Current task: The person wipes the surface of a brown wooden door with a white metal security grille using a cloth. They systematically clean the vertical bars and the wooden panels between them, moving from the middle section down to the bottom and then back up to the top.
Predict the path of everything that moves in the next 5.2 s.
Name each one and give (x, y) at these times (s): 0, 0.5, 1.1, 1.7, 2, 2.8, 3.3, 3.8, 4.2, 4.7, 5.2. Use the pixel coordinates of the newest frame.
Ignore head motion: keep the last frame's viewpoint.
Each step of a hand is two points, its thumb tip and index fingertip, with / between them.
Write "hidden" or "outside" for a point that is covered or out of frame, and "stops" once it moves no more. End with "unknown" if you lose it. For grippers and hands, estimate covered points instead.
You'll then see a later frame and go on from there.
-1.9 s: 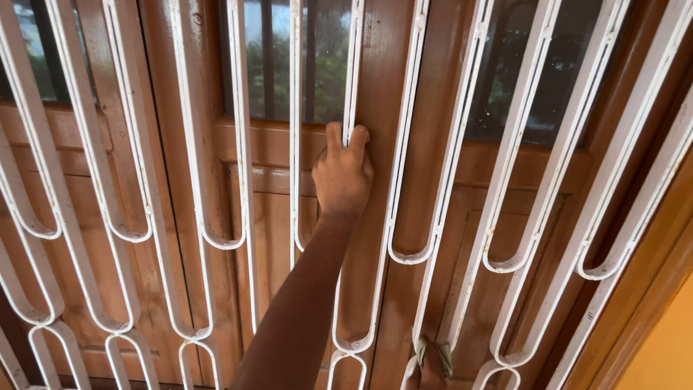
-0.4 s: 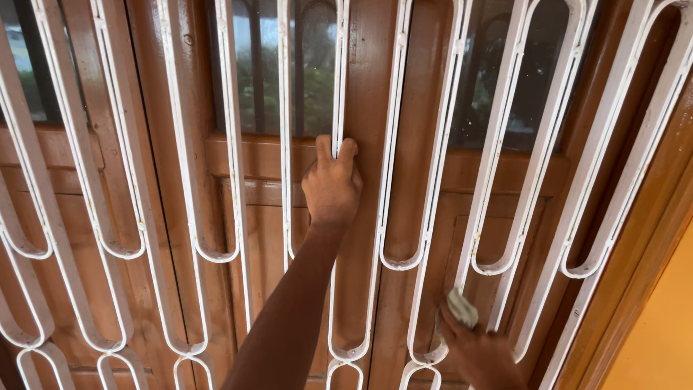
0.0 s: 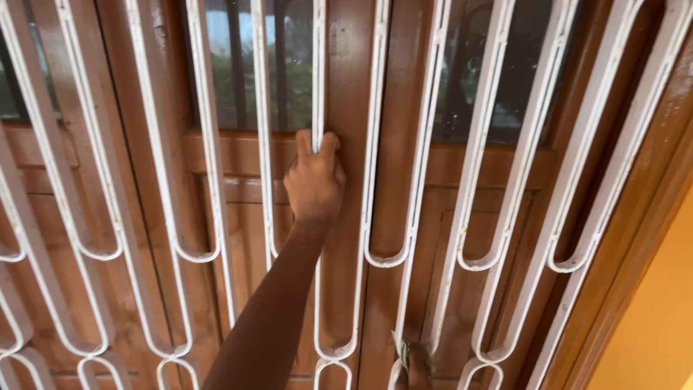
pale green cleaning cloth: (403, 352) (408, 341) (405, 346) (406, 316) (408, 292) (408, 285) (418, 263) (412, 267) (420, 235) (412, 263) (425, 170)
right hand: (408, 343)/(414, 329) (401, 346)/(406, 332) (404, 360)/(405, 339) (404, 328)/(408, 309) (400, 307)/(404, 294) (407, 286)/(409, 271) (417, 245)/(412, 247) (416, 252)/(400, 250) (425, 219)/(406, 217) (418, 249)/(401, 252) (434, 144)/(415, 144)

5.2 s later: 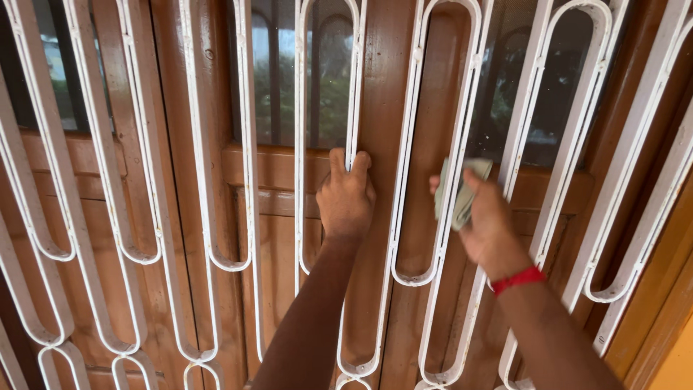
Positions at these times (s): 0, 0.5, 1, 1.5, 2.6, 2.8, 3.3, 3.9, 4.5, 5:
pale green cleaning cloth: (460, 192) (445, 272) (445, 253) (453, 223) (447, 233) (461, 169) (461, 154) (452, 195) stops
right hand: (470, 166)/(450, 165) (451, 251)/(431, 248) (454, 233)/(432, 229) (460, 206)/(440, 199) (454, 216)/(431, 209) (468, 152)/(447, 149) (469, 138)/(447, 133) (463, 178)/(436, 179) (464, 170)/(441, 170) (463, 172)/(439, 176)

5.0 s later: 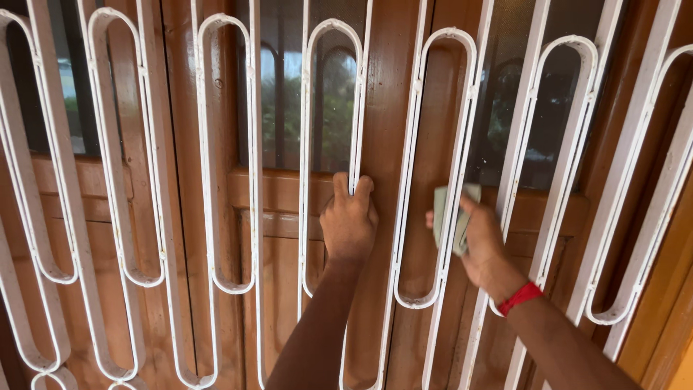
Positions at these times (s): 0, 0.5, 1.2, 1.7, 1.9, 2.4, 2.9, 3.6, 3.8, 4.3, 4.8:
pale green cleaning cloth: (455, 217) (457, 197) (466, 125) (480, 69) (478, 53) (469, 107) (471, 85) (496, 133) outside (531, 116) (497, 268)
right hand: (463, 195)/(439, 198) (468, 176)/(442, 182) (479, 98)/(460, 102) (471, 70)/(477, 67) (467, 62)/(479, 51) (461, 117)/(480, 91) (476, 74)/(467, 69) (521, 113)/(502, 119) (675, 5)/outside (544, 95)/(519, 103) (507, 255)/(483, 257)

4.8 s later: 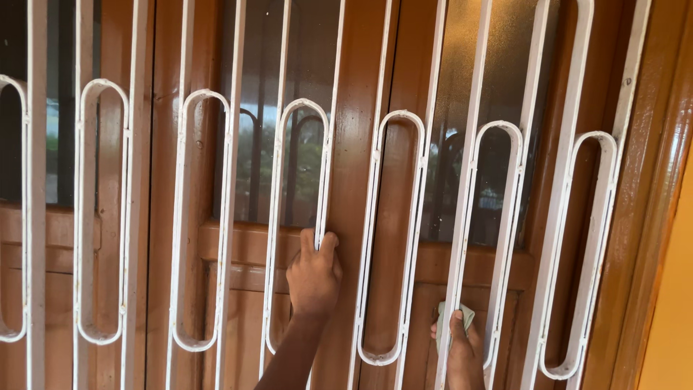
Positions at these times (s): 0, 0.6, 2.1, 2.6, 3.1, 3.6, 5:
pale green cleaning cloth: (453, 323) (459, 233) (454, 247) (451, 308) (458, 234) (454, 289) (520, 141)
right hand: (460, 310)/(441, 311) (465, 218)/(449, 224) (461, 231)/(447, 236) (457, 295)/(446, 297) (465, 218)/(449, 223) (462, 273)/(443, 280) (530, 122)/(511, 125)

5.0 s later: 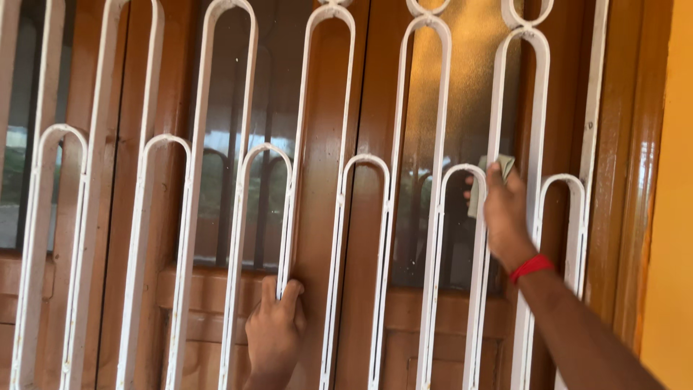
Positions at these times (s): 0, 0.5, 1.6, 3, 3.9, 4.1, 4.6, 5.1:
pale green cleaning cloth: (487, 181) (489, 184) (504, 147) (486, 242) (474, 225) (483, 201) (486, 269) (490, 228)
left hand: (294, 300)/(297, 288) (295, 301)/(297, 291) (290, 299)/(296, 279) (308, 226)/(291, 180) (308, 228)/(292, 183) stops
right hand: (495, 162)/(478, 165) (495, 164)/(475, 166) (499, 153)/(511, 133) (500, 230)/(475, 228) (477, 247)/(476, 206) (476, 226)/(473, 187) (463, 316)/(480, 304) (481, 285)/(472, 243)

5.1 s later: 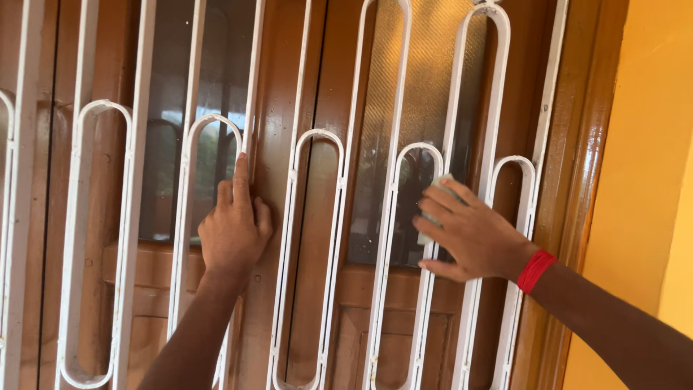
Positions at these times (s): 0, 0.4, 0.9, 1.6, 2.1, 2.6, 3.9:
pale green cleaning cloth: (435, 206) (434, 262) (414, 377) (383, 305) (401, 192) (428, 49) (403, 148)
right hand: (423, 261)/(418, 220) (437, 298)/(414, 288) outside/(394, 386) (387, 295)/(384, 298) (410, 183)/(404, 177) (439, 75)/(430, 40) (430, 159)/(403, 140)

